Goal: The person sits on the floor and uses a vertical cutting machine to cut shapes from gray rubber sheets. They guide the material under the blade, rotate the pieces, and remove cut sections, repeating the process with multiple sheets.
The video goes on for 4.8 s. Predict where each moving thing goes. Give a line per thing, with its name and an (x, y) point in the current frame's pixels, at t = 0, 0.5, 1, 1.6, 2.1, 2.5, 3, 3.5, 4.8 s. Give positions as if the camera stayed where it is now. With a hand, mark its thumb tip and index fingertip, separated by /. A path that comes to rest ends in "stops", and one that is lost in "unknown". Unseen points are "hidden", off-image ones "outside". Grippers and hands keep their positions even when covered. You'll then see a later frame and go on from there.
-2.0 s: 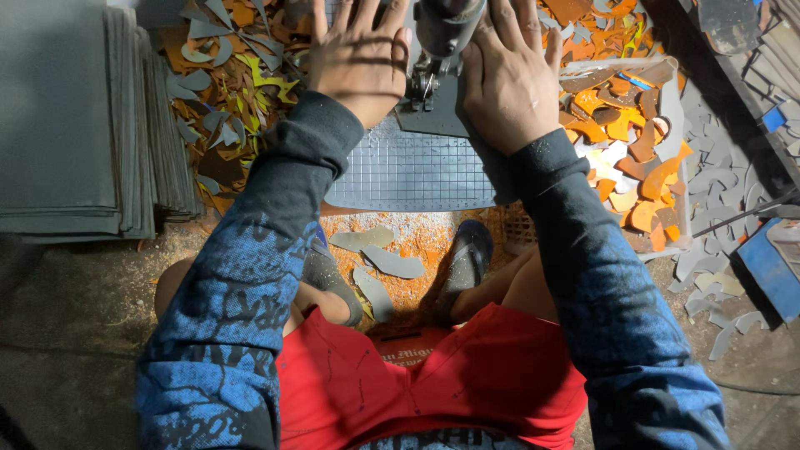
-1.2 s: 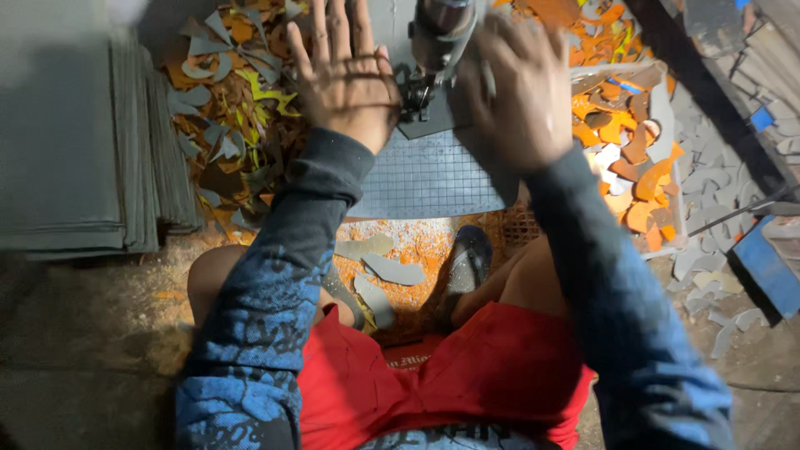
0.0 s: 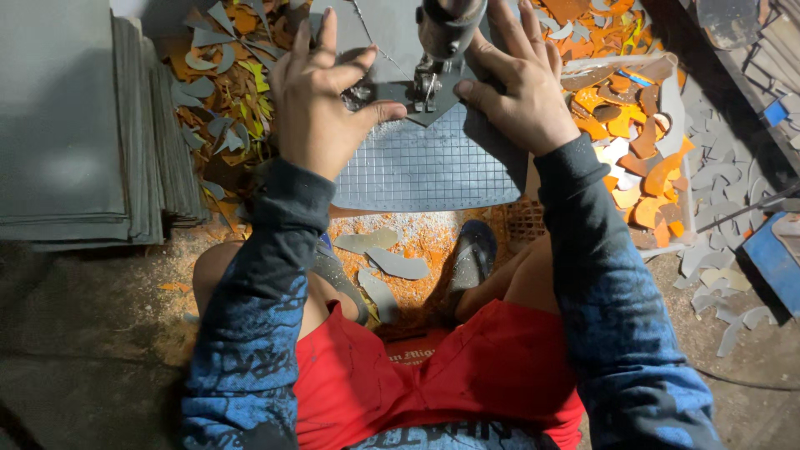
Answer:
large gray rubber sheet: (406, 44) (403, 40) (401, 33) (401, 28) (468, 21) (503, 95) (497, 151) (477, 179) (390, 157)
curved gray rubber cutout: hidden hidden hidden hidden (328, 59) (366, 194) (374, 232) (382, 272) (382, 272)
left hand: (402, 122)/(373, 57) (403, 114)/(370, 62) (399, 109)/(370, 64) (398, 101)/(374, 64) (378, 96)/(360, 73) (390, 235)/(383, 201) (412, 263)/(407, 243) (431, 237)/(403, 194) (413, 208)/(387, 134)
right hand: (460, 95)/(460, 26) (467, 68)/(459, 43) (466, 54)/(458, 40) (469, 43)/(462, 41) (484, 45)/(484, 11) (510, 164)/(534, 119) (479, 220)/(518, 180) (512, 217)/(531, 172) (452, 167)/(469, 154)

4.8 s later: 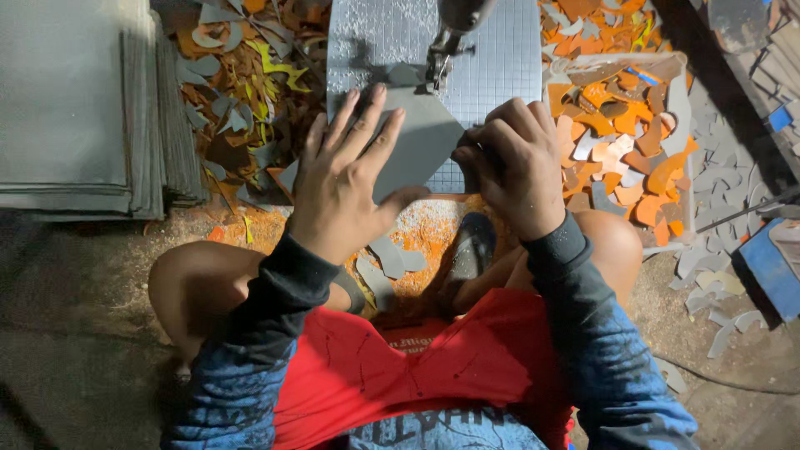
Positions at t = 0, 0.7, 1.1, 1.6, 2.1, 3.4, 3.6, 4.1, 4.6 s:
large gray rubber sheet: (398, 140) (389, 122) (386, 112) (377, 96) (372, 87) (378, 91) stops
left hand: (417, 192)/(396, 117) (414, 169)/(396, 92) (411, 161)/(398, 87) (393, 151)/(397, 79) (388, 141)/(394, 72) (408, 136)/(394, 62) (411, 136)/(391, 65) (414, 130)/(391, 61) (422, 129)/(391, 59)
right hand: (459, 153)/(476, 140) (451, 143)/(477, 133) (448, 136)/(476, 128) (437, 134)/(471, 132) (432, 131)/(468, 136) (446, 109)/(476, 116) (446, 109)/(480, 112) (448, 103)/(478, 98) (456, 98)/(485, 91)

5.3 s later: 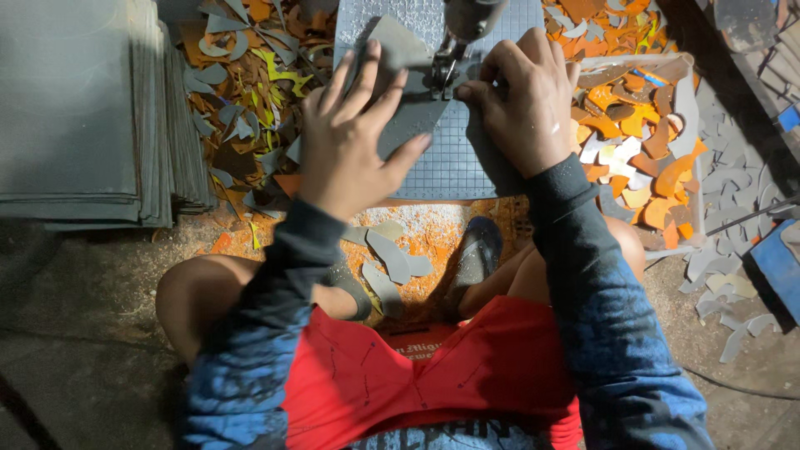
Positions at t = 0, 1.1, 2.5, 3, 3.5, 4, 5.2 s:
left hand: (426, 139)/(400, 75) (393, 130)/(392, 94) (394, 114)/(389, 88) (397, 112)/(392, 84) (398, 102)/(392, 77) (400, 98)/(392, 76) (399, 92)/(392, 72)
right hand: (463, 93)/(494, 85) (459, 123)/(465, 82) (461, 107)/(464, 68) (461, 101)/(468, 73) (464, 96)/(466, 71) (461, 87)/(466, 77) (463, 85)/(462, 71)

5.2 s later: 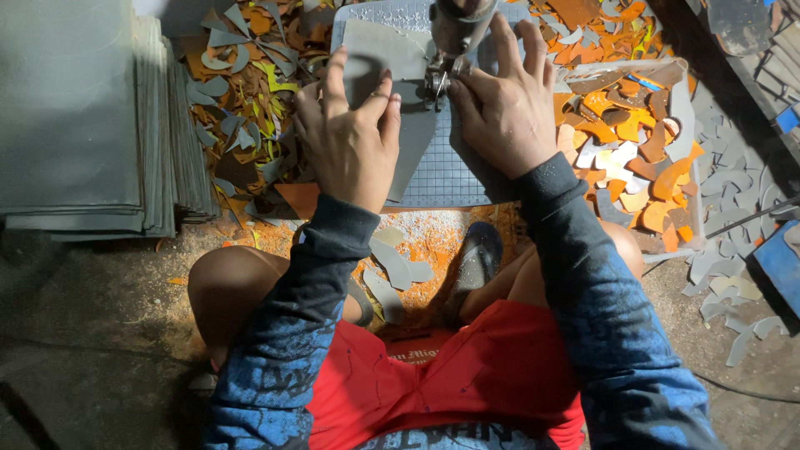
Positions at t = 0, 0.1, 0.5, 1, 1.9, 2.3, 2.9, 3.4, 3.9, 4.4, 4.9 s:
large gray rubber sheet: (391, 100) (391, 101) (390, 97) (390, 89) (446, 185) (461, 170) (464, 162) (468, 149) (460, 153) (446, 159) (447, 161)
pointed gray rubber offcut: hidden hidden hidden (434, 33) (502, 32) stops
left hand: (394, 101)/(387, 82) (393, 102)/(388, 82) (389, 99)/(387, 80) (390, 87)/(385, 65) (415, 198)/(403, 154) (428, 194)/(401, 140) (438, 186)/(405, 128) (462, 198)/(415, 130) (475, 203)/(409, 125) (448, 182)/(396, 107) (441, 177)/(395, 101)
right hand: (457, 93)/(456, 80) (456, 93)/(456, 81) (458, 93)/(458, 81) (458, 87)/(459, 64) (478, 192)/(466, 147) (491, 168)/(477, 123) (480, 160)/(477, 110) (491, 145)/(478, 98) (488, 143)/(480, 98) (473, 154)/(477, 113) (484, 155)/(487, 122)

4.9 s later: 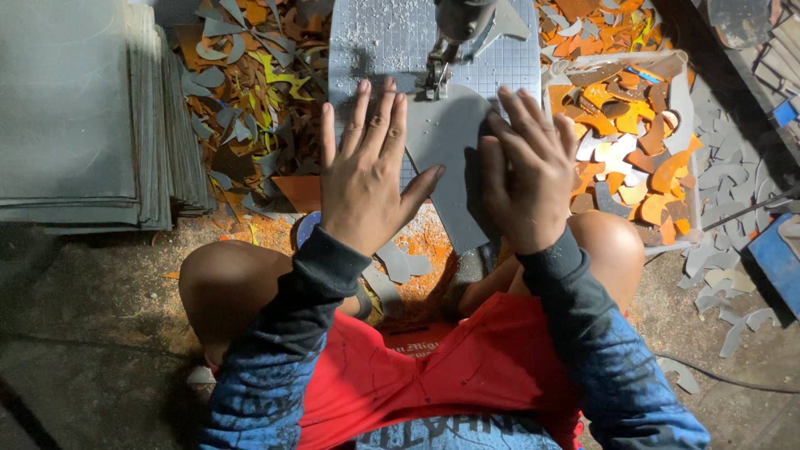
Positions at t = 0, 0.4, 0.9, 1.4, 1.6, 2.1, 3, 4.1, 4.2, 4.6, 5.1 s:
large gray rubber sheet: (448, 153) (450, 151) (451, 148) (452, 145) (452, 144) (451, 139) (452, 133) (450, 139) (452, 145) (449, 186) (432, 191)
left hand: (441, 168)/(396, 91) (444, 164)/(398, 90) (437, 156)/(398, 85) (438, 148)/(402, 84) (438, 144)/(402, 81) (436, 137)/(402, 75) (436, 123)/(404, 57) (437, 151)/(405, 86) (439, 150)/(406, 83) (442, 202)/(400, 134) (412, 176)/(407, 128)
right hand: (485, 146)/(488, 113) (486, 161)/(486, 125) (485, 156)/(485, 121) (487, 151)/(485, 114) (487, 149)/(485, 112) (488, 140)/(485, 106) (490, 130)/(488, 96) (485, 154)/(484, 117) (486, 152)/(486, 114) (486, 189)/(482, 152) (467, 197)/(477, 145)

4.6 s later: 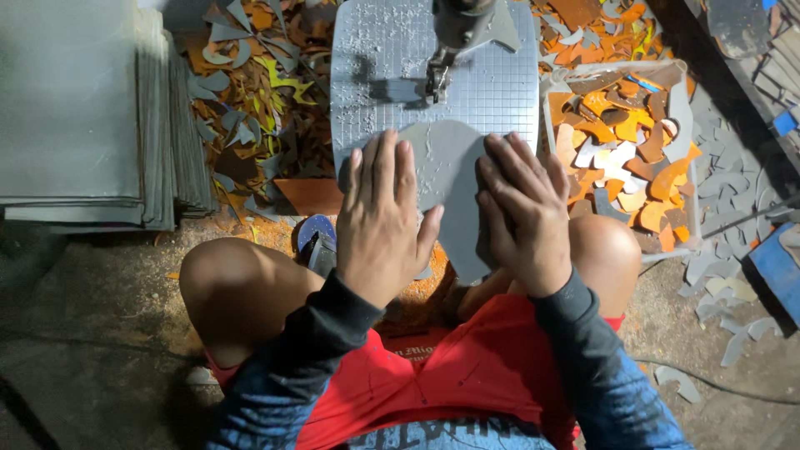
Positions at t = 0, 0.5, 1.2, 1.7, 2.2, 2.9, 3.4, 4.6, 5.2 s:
large gray rubber sheet: (448, 191) (432, 195) (419, 186) (425, 186) (425, 185) (422, 178) (423, 173) (420, 160) (414, 151)
left hand: (441, 206)/(401, 139) (412, 181)/(407, 133) (407, 165)/(417, 121) (421, 178)/(415, 117) (416, 171)/(412, 112) (409, 147)/(415, 101) (409, 142)/(416, 98) (408, 124)/(416, 82) (404, 112)/(413, 82)
right hand: (484, 194)/(481, 158) (466, 201)/(476, 151) (442, 203)/(474, 142) (443, 203)/(478, 145) (442, 202)/(475, 144) (436, 189)/(476, 128) (436, 180)/(479, 120) (434, 162)/(478, 103) (428, 151)/(475, 95)

